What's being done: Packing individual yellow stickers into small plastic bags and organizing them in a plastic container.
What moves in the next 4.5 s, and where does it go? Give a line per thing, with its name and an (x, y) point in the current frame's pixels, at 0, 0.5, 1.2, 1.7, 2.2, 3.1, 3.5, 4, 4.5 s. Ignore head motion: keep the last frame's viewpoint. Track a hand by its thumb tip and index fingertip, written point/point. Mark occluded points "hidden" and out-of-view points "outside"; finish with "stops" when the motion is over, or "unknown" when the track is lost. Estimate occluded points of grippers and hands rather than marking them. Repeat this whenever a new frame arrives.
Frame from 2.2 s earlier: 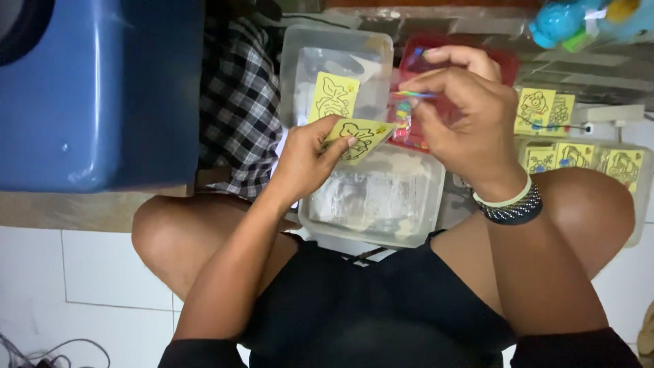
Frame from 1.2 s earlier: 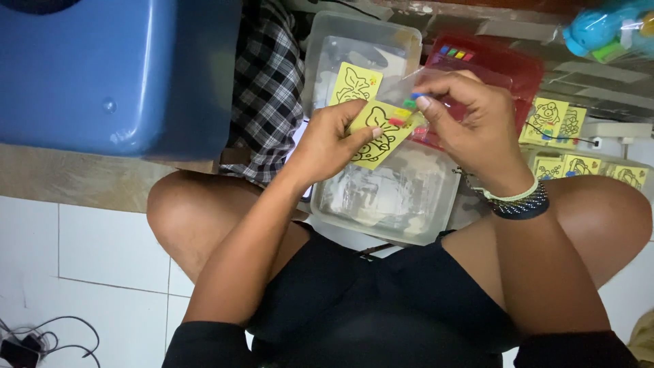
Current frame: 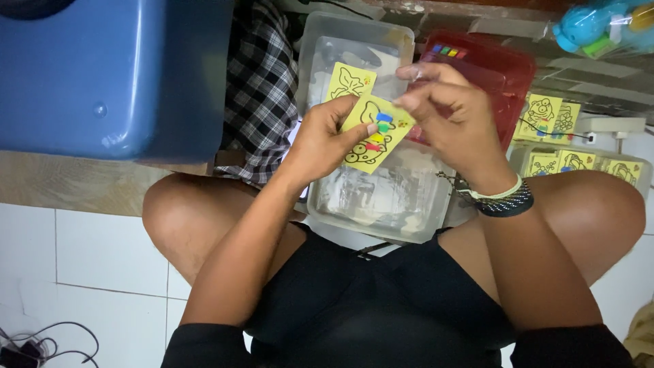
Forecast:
yellow fish sticker card: (377, 134) (378, 129) (373, 140) (369, 129) (378, 142) (381, 138) (361, 120) (366, 126) (370, 133)
small clear plastic bag: (386, 116) (387, 107) (380, 121) (375, 110) (382, 116) (387, 111) (366, 104) (366, 124) (370, 132)
multicolored paint strip: (379, 134) (379, 128) (380, 150) (381, 132) (390, 155) (389, 151) (371, 130) (376, 138) (385, 146)
left hand: (370, 131)/(373, 122) (368, 127)/(371, 116) (371, 123)/(375, 121) (370, 114)/(371, 108) (346, 101)/(349, 70) (380, 128)/(383, 87) (353, 103)/(362, 79) (357, 109)/(362, 98) (362, 109)/(338, 126)
right hand: (404, 104)/(396, 104) (415, 111)/(418, 104) (403, 123)/(406, 124) (393, 122)/(396, 115) (421, 95)/(425, 124) (421, 91)/(416, 116) (399, 102)/(405, 71) (399, 113)/(398, 99) (409, 110)/(410, 107)

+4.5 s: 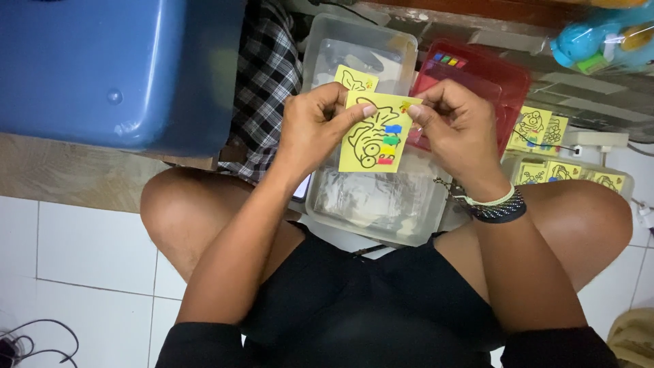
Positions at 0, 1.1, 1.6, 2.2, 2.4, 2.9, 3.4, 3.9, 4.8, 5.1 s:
yellow fish sticker card: (375, 132) (413, 100) (380, 138) (384, 150) (378, 147) (381, 133) (387, 128) (388, 123) (522, 170) (620, 170)
small clear plastic bag: (375, 131) (413, 100) (380, 138) (384, 150) (378, 147) (381, 133) (387, 128) (388, 123) (523, 168) (621, 169)
multicolored paint strip: (389, 145) (423, 117) (389, 148) (394, 144) (388, 144) (395, 134) (400, 129) (394, 126) (491, 155) (626, 165)
left hand: (368, 107)/(344, 123) (378, 129)/(369, 134) (369, 132)/(361, 84) (354, 118)/(359, 109) (349, 111)/(354, 101) (348, 113)/(349, 101) (352, 125)/(352, 114) (363, 132)/(356, 113) (357, 157)/(367, 134) (313, 208)/(310, 166)
right hand: (414, 111)/(415, 108) (447, 87)/(460, 95) (392, 123)/(398, 122) (390, 119)/(390, 118) (386, 123)/(387, 119) (397, 114)/(400, 111) (406, 107)/(410, 108) (403, 113)/(405, 110) (494, 154)/(496, 154) (631, 162)/(632, 155)

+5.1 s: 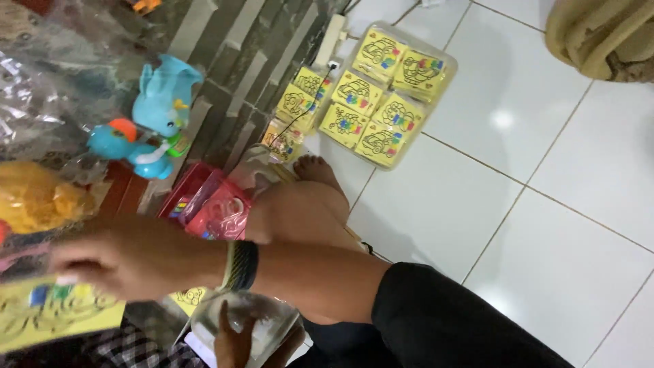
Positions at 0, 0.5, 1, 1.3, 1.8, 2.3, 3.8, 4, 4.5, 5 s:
yellow fish sticker card: (56, 310) (370, 125) (391, 115) (389, 113) (364, 96) (364, 96) hidden hidden hidden hidden
small clear plastic bag: (56, 308) (370, 125) (391, 114) (388, 112) (364, 96) (364, 96) hidden hidden hidden hidden
multicolored paint strip: (61, 294) (380, 134) hidden hidden hidden hidden hidden hidden hidden hidden
left hand: (254, 320)/(222, 305) (263, 318)/(244, 306) (262, 324)/(238, 305) (265, 323)/(236, 305) (269, 308)/(235, 292) (250, 285)/(246, 282) (128, 333)/(107, 324) (135, 336)/(117, 324) (138, 319)/(133, 310) (145, 314)/(133, 310)
right hand: (72, 276)/(61, 279) (383, 133)/(386, 130) (409, 117)/(406, 115) (406, 115)/(406, 102) (390, 125)/(388, 111) (364, 119)/(361, 110) (110, 292)/(108, 293) (123, 293)/(119, 292) (108, 295)/(97, 294) (129, 333)/(118, 334)

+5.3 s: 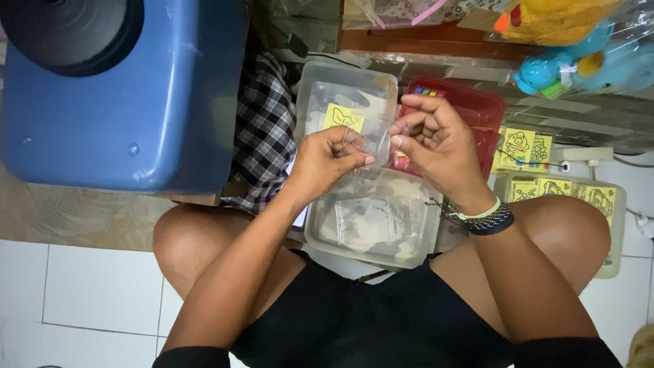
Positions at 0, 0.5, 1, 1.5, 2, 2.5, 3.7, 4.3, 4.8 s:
small clear plastic bag: (374, 145) (371, 153) (364, 161) (375, 161) (371, 160) (312, 81) (318, 85) (327, 88) (366, 138)
yellow fish sticker card: (344, 119) (344, 119) (344, 119) (344, 119) (344, 119) (344, 119) hidden (405, 115) (432, 86)
left hand: (366, 162)/(364, 148) (364, 152)/(364, 134) (363, 146)/(377, 141) (366, 172)/(378, 161) (362, 172)/(370, 168) (308, 112)/(314, 100) (304, 115)/(311, 101) (312, 121)/(319, 110) (346, 155)/(352, 149)
right hand: (392, 142)/(405, 96) (397, 173)/(380, 150) (378, 162)/(395, 170) (388, 147)/(387, 146) (377, 160)/(380, 154) (358, 144)/(349, 128) (325, 115)/(351, 110) (435, 114)/(448, 109) (469, 95)/(493, 90)

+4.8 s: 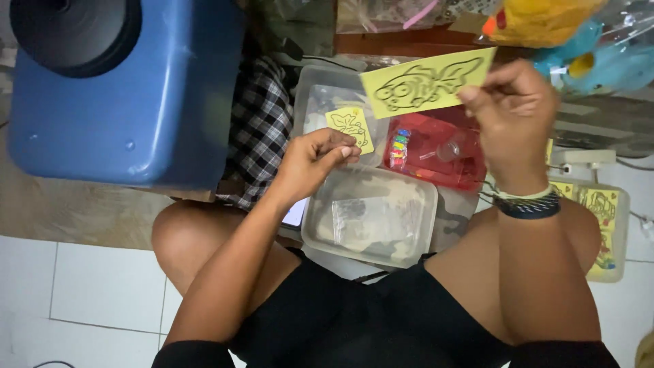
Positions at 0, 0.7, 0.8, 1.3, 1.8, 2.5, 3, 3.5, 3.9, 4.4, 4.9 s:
small clear plastic bag: (365, 135) (370, 154) (368, 152) (367, 143) (361, 142) (358, 148) (355, 154) (363, 135) (333, 109) (325, 93) (326, 93)
yellow fish sticker card: (427, 83) (400, 105) (400, 107) (381, 128) (356, 150) (352, 161) (347, 167) (354, 152) (328, 131) (322, 122) (325, 120)
left hand: (346, 151)/(352, 145) (353, 158)/(359, 150) (352, 157)/(356, 154) (351, 156)/(351, 154) (353, 156)/(350, 155) (350, 155)/(351, 149) (353, 156)/(358, 144) (347, 157)/(350, 143) (325, 134)/(325, 126) (314, 126)/(313, 111) (310, 125)/(312, 106)
right hand: (463, 92)/(485, 86) (440, 105)/(451, 97) (440, 105)/(448, 95) (414, 120)/(414, 99) (378, 137)/(374, 126) (374, 165)/(368, 143) (367, 168)/(364, 149) (389, 119)/(387, 119) (408, 146)/(407, 145) (397, 155)/(402, 139) (413, 142)/(413, 134)

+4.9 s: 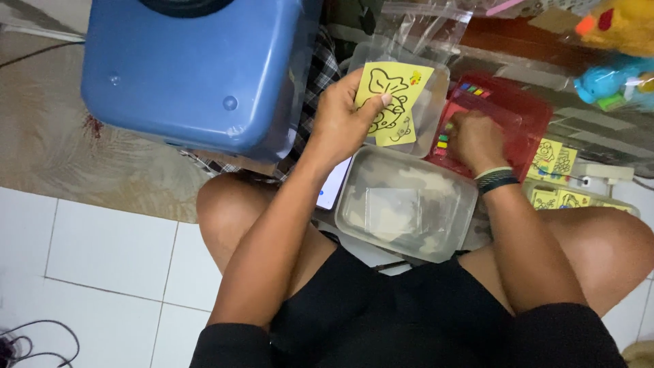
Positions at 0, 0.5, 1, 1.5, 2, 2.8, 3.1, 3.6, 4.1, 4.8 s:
small clear plastic bag: (407, 66) (411, 77) (430, 113) (430, 126) (440, 133) (443, 130) (439, 118) (447, 121) (441, 132) (446, 125)
yellow fish sticker card: (391, 97) (398, 106) (412, 129) (422, 138) (424, 144) (423, 143) (425, 135) (435, 136) (427, 136) (440, 148)
multicolored paint strip: (449, 128) (589, 77) (566, 96) (487, 122) (465, 128) (451, 134) (442, 126) (456, 125) (450, 145) (441, 173)
left hand: (383, 101)/(387, 79) (393, 107)/(397, 91) (408, 131)/(409, 126) (412, 141)/(410, 131) (413, 150)/(416, 143) (415, 149)/(418, 142) (420, 138)/(422, 131) (424, 143)/(432, 115) (426, 146)/(423, 83) (420, 114)/(406, 59)
right hand: (457, 132)/(456, 123) (601, 81)/(608, 51) (553, 96)/(552, 80) (488, 124)/(482, 108) (462, 131)/(459, 120) (465, 125)/(464, 103) (500, 102)/(525, 72) (484, 112)/(479, 113) (472, 126)/(463, 124) (478, 109)/(469, 119)

